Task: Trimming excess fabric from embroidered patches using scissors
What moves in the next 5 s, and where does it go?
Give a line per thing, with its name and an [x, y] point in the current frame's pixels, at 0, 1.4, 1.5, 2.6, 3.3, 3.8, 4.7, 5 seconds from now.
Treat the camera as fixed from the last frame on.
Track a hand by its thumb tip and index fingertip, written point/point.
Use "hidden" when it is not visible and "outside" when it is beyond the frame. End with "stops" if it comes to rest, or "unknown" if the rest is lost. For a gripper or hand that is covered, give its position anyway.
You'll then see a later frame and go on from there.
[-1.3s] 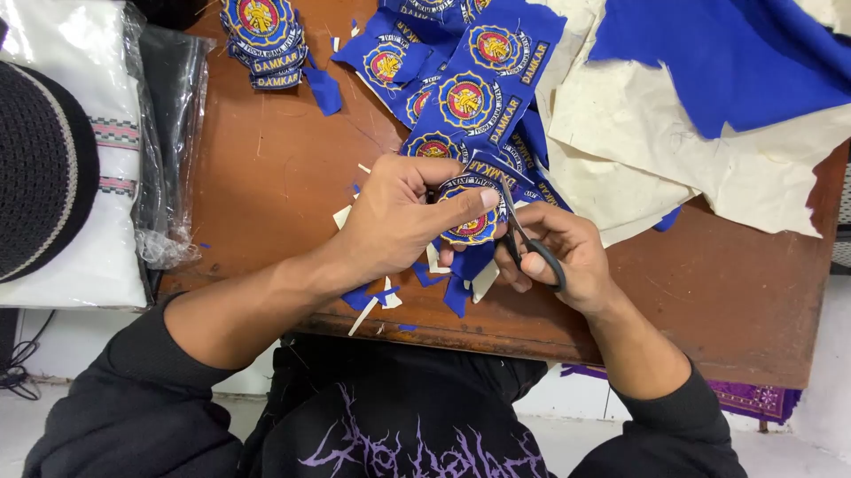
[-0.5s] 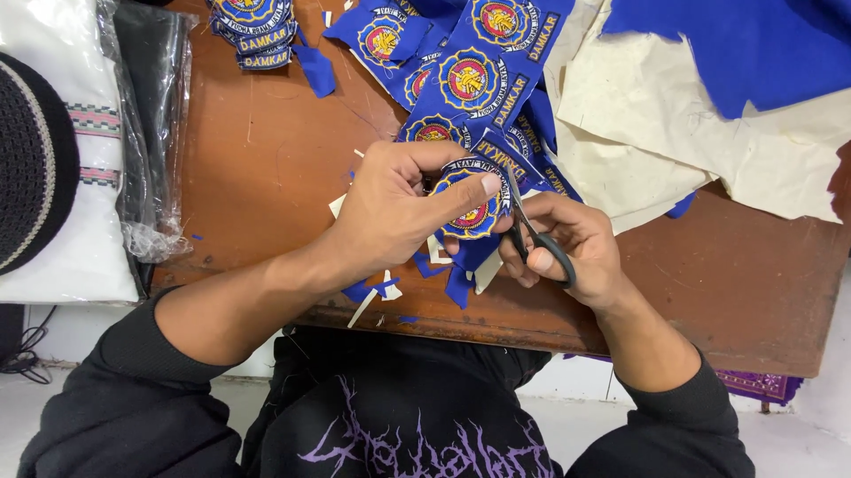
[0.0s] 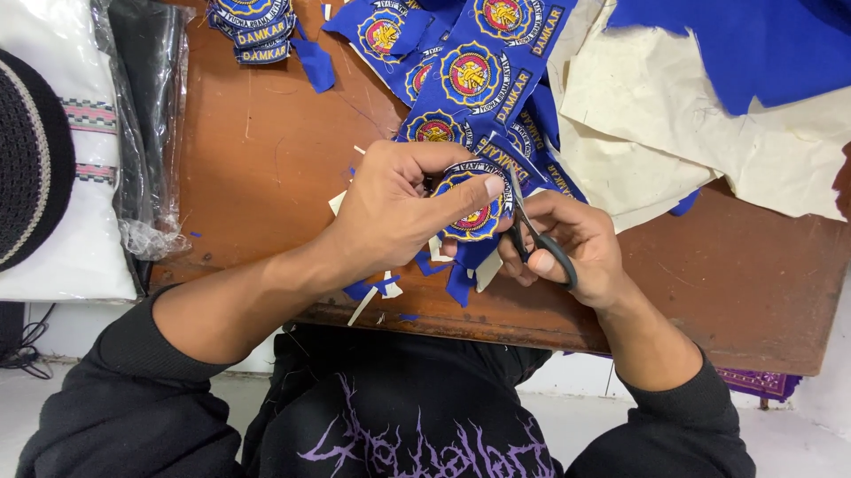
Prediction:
black-handled scissors: [527, 224] [528, 226] [523, 223] [579, 178] [568, 190] [550, 209] [553, 228] [554, 233]
blue embroidered DAMKAR patch: [476, 195] [473, 188] [463, 169] [497, 211] [494, 223] [460, 157] [487, 205] [490, 217]
left hand: [499, 185]/[502, 187] [485, 176]/[486, 183] [477, 154]/[478, 163] [518, 203]/[518, 207] [500, 199]/[503, 200] [468, 124]/[466, 130] [484, 174]/[473, 192] [486, 185]/[477, 202]
right hand: [530, 263]/[500, 228] [534, 264]/[500, 227] [523, 261]/[499, 223] [532, 197]/[562, 157] [530, 202]/[556, 165] [521, 244]/[551, 183] [548, 265]/[532, 211] [545, 264]/[529, 209]

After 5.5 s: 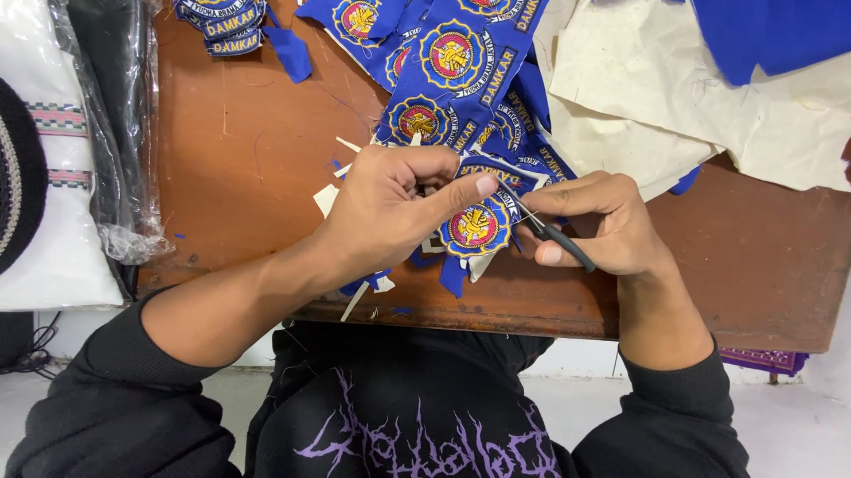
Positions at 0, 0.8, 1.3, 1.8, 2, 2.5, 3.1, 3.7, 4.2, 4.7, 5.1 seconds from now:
black-handled scissors: [540, 224] [562, 145] [544, 153] [545, 149] [574, 137] [556, 161] [538, 182] [579, 150] [555, 228] [543, 220] [545, 224]
blue embroidered DAMKAR patch: [480, 212] [454, 168] [462, 180] [474, 198] [471, 192] [462, 180] [490, 213] [476, 178] [470, 173] [472, 185] [480, 207]
left hand: [482, 176]/[459, 213] [452, 127]/[374, 176] [468, 148]/[406, 194] [480, 165]/[420, 204] [479, 159]/[428, 199] [458, 147]/[399, 184] [484, 188]/[500, 197] [458, 153]/[471, 154] [465, 154]/[460, 133] [474, 164]/[461, 153] [489, 186]/[468, 161]
right hand: [530, 259]/[506, 205] [539, 153]/[565, 123] [530, 150]/[535, 132] [540, 164]/[536, 127] [540, 154]/[581, 103] [556, 161]/[555, 141] [503, 189]/[535, 141] [533, 163]/[573, 113] [546, 260]/[540, 209] [534, 252]/[534, 208] [536, 253]/[533, 212]

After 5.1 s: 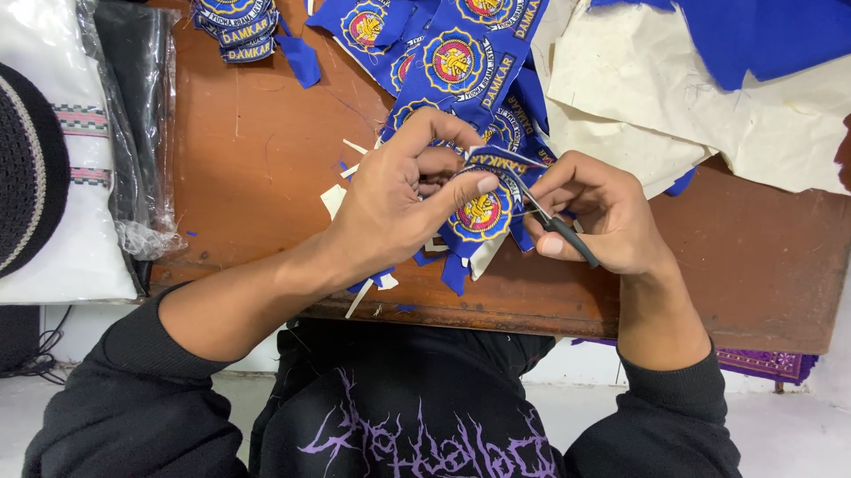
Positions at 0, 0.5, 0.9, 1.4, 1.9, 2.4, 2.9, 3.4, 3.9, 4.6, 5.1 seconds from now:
black-handled scissors: [545, 218] [547, 216] [535, 226] [528, 226] [528, 216] [535, 217] [534, 215] [536, 214] [532, 215] stops
left hand: [490, 179]/[471, 156] [490, 175]/[459, 200] [487, 183]/[480, 197] [486, 180]/[486, 194] [483, 178]/[449, 200] [477, 169]/[456, 177] [477, 163]/[475, 168] [483, 172]/[438, 207] [486, 183]/[478, 193] [479, 179]/[409, 200] [481, 174]/[418, 202]
right hand: [536, 245]/[533, 207] [548, 244]/[530, 200] [525, 252]/[505, 192] [516, 250]/[503, 183] [528, 240]/[493, 198] [539, 246]/[514, 207] [515, 232]/[508, 172] [542, 240]/[514, 187] [532, 241]/[509, 187] stops

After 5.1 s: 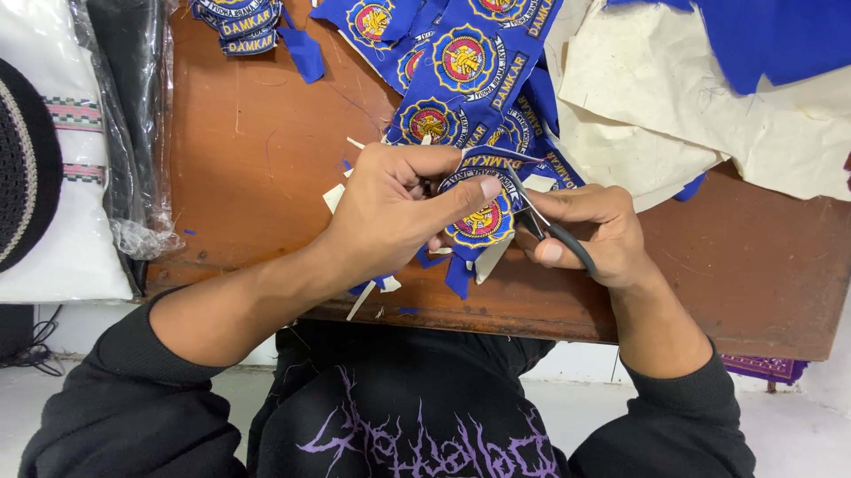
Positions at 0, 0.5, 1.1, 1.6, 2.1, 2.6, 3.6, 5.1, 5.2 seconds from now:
blue embroidered DAMKAR patch: [480, 203] [480, 200] [481, 207] [490, 212] [494, 214] [492, 204] [492, 212] [501, 207] [499, 201]
left hand: [495, 182]/[429, 210] [492, 179]/[436, 210] [499, 192]/[426, 213] [497, 190]/[437, 214] [492, 183]/[480, 201] [490, 179]/[483, 199] [488, 179]/[480, 202] [493, 182]/[472, 209] [494, 180]/[487, 203]
right hand: [537, 250]/[516, 193] [531, 250]/[518, 191] [534, 257]/[513, 196] [534, 243]/[508, 187] [523, 249]/[500, 207] [525, 243]/[501, 228] [524, 245]/[500, 236] [505, 238]/[497, 226] [501, 233]/[492, 216]

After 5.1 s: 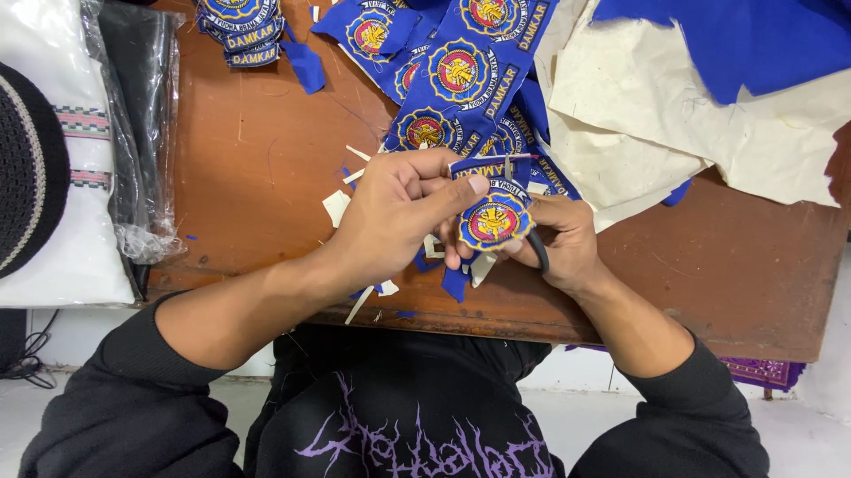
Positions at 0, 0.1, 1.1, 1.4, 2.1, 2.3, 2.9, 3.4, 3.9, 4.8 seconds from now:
blue embroidered DAMKAR patch: [495, 208] [492, 203] [519, 205] [523, 191] [531, 178] [528, 184] [535, 192] [536, 192] [536, 189] [535, 179]
left hand: [486, 184]/[467, 211] [488, 183]/[481, 206] [481, 184]/[472, 203] [493, 195]/[471, 228] [489, 190]/[471, 212] [487, 179]/[467, 199] [484, 183]/[472, 206] stops
right hand: [499, 240]/[492, 229] [496, 235]/[487, 219] [500, 241]/[498, 241] [504, 243]/[486, 214] [522, 238]/[526, 256] [520, 238]/[487, 191] [532, 247]/[517, 248] [529, 248]/[519, 249] [524, 243]/[517, 243] [514, 243]/[480, 234]

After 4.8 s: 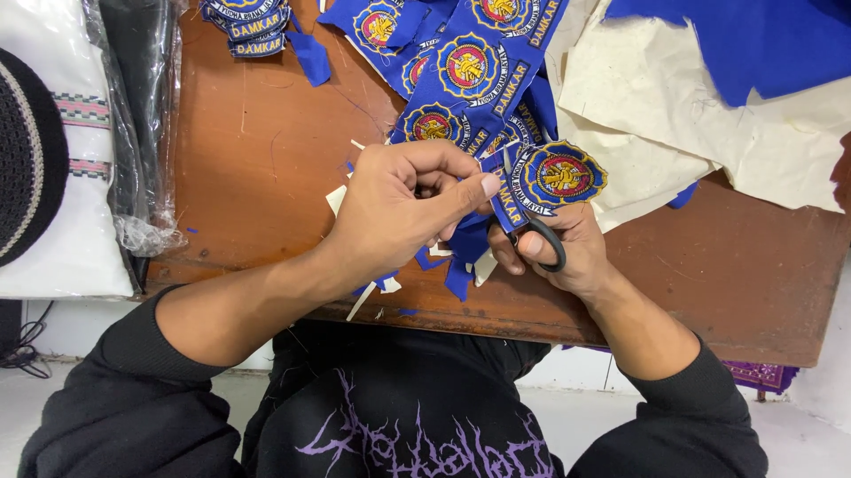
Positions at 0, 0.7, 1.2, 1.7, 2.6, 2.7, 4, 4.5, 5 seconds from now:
black-handled scissors: [523, 222] [522, 223] [521, 220] [520, 219] [587, 134] [585, 145] [568, 154] [565, 156] [552, 165]
blue embroidered DAMKAR patch: [548, 179] [537, 167] [519, 168] [519, 169] [524, 204] [506, 202] [495, 224] [490, 221] [473, 194]
left hand: [496, 178]/[477, 208] [493, 175]/[479, 204] [492, 176]/[480, 200] [493, 173]/[481, 197] [490, 165]/[482, 161] [484, 163]/[489, 152] [507, 188]/[513, 184] [515, 187]/[516, 173] [488, 159]/[486, 148]
right hand: [523, 243]/[488, 233] [520, 241]/[482, 223] [513, 239]/[522, 259] [506, 243]/[498, 248] [564, 167]/[551, 127] [577, 169]/[555, 122] [522, 184]/[537, 145] [521, 182]/[537, 146] [520, 199]/[542, 140]

